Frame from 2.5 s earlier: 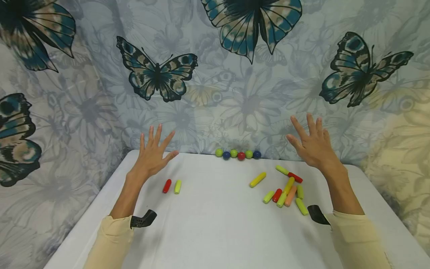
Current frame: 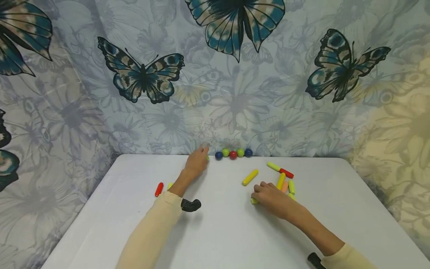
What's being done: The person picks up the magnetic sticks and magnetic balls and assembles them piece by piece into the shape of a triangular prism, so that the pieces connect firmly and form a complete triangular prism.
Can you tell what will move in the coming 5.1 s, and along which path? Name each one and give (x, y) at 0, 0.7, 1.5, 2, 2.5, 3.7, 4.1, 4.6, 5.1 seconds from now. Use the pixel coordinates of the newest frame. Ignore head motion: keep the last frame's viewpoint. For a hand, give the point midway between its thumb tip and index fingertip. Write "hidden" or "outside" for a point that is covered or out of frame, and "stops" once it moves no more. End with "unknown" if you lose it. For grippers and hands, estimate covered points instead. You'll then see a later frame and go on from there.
green magnetic ball: (207, 158) (212, 204) (219, 211) (217, 214) stops
short lime magnetic stick: (255, 200) (236, 201) (231, 211) (232, 214) stops
blue magnetic ball: (249, 152) (249, 152) (249, 152) (249, 152) (248, 152) (245, 211) (246, 214) stops
left hand: (213, 156) (222, 207) (231, 214) (230, 216) stops
right hand: (263, 202) (242, 205) (235, 212) (249, 180) (256, 155) (248, 220) (254, 209) (283, 192) (297, 203)

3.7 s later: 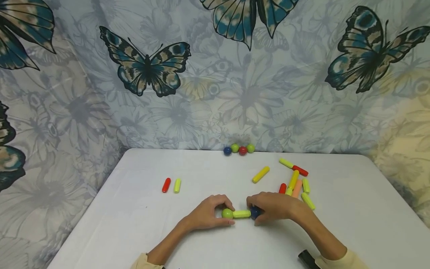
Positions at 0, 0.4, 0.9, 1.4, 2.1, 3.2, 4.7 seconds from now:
short lime magnetic stick: (308, 201) (308, 201) (308, 201) (309, 207) (254, 197) (254, 204) (254, 204)
green magnetic ball: (251, 148) (251, 148) (251, 148) (251, 148) (251, 148) (251, 148) (250, 193)
right hand: (258, 221) (266, 211) (298, 193) (313, 205) (258, 197) (261, 180) (251, 199)

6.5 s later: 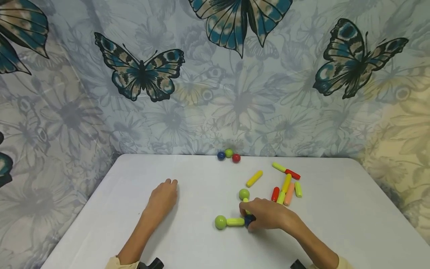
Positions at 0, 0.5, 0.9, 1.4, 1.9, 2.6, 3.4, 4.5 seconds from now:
short lime magnetic stick: (247, 205) (247, 205) (248, 208) (240, 211) stops
green magnetic ball: (244, 194) (244, 194) (246, 196) (234, 200) (233, 200) stops
short lime magnetic stick: (198, 200) (219, 209) (221, 207) (226, 209) stops
short red magnetic stick: (275, 194) (275, 194) (275, 194) (275, 194) (275, 194) (275, 194) (261, 195) (219, 219)
left hand: (183, 191) (228, 206) (228, 206) (233, 209) (234, 210) (225, 231) (225, 233) (227, 229)
right hand: (253, 228) (252, 228) (252, 218) (249, 219) (247, 219) (255, 221) (267, 198) (224, 223)

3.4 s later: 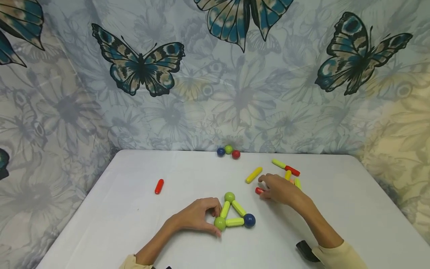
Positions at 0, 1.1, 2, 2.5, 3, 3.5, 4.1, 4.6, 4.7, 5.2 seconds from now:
short red magnetic stick: (261, 191) (219, 215) stops
short lime magnetic stick: (281, 195) (281, 195) (281, 195) (279, 195) (277, 195) (275, 195) (262, 193) (251, 205) (251, 212) (250, 213)
right hand: (267, 195) (224, 220) (276, 194) (281, 200) (279, 198) (279, 199) (262, 197) (255, 209) (255, 213) (255, 219)

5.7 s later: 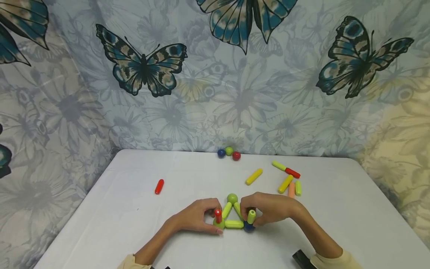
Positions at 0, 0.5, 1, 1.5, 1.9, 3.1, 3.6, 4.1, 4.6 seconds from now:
red magnetic ball: (236, 155) (236, 155) (236, 155) (240, 166) (247, 176) (253, 205) stops
blue magnetic ball: (221, 153) (221, 153) (221, 153) (221, 153) (221, 153) (221, 153) (221, 153) (218, 155) (219, 195)
left hand: (226, 226) (226, 227) (226, 227) (226, 226) (227, 222) (226, 223) (221, 170) (225, 157) (229, 195)
right hand: (255, 225) (254, 225) (249, 174) (242, 170) (246, 181) (255, 223) stops

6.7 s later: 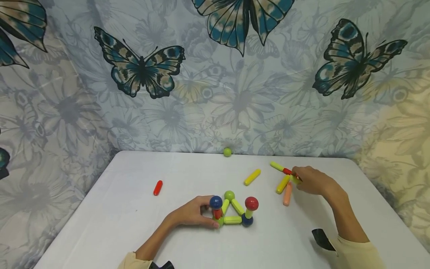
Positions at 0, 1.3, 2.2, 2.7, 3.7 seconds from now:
short lime magnetic stick: (296, 179) (234, 201) stops
long peach magnetic stick: (288, 194) (288, 194) (287, 197) (288, 195) (236, 211)
right hand: (299, 183) (242, 203) (290, 203) (300, 203) (252, 223)

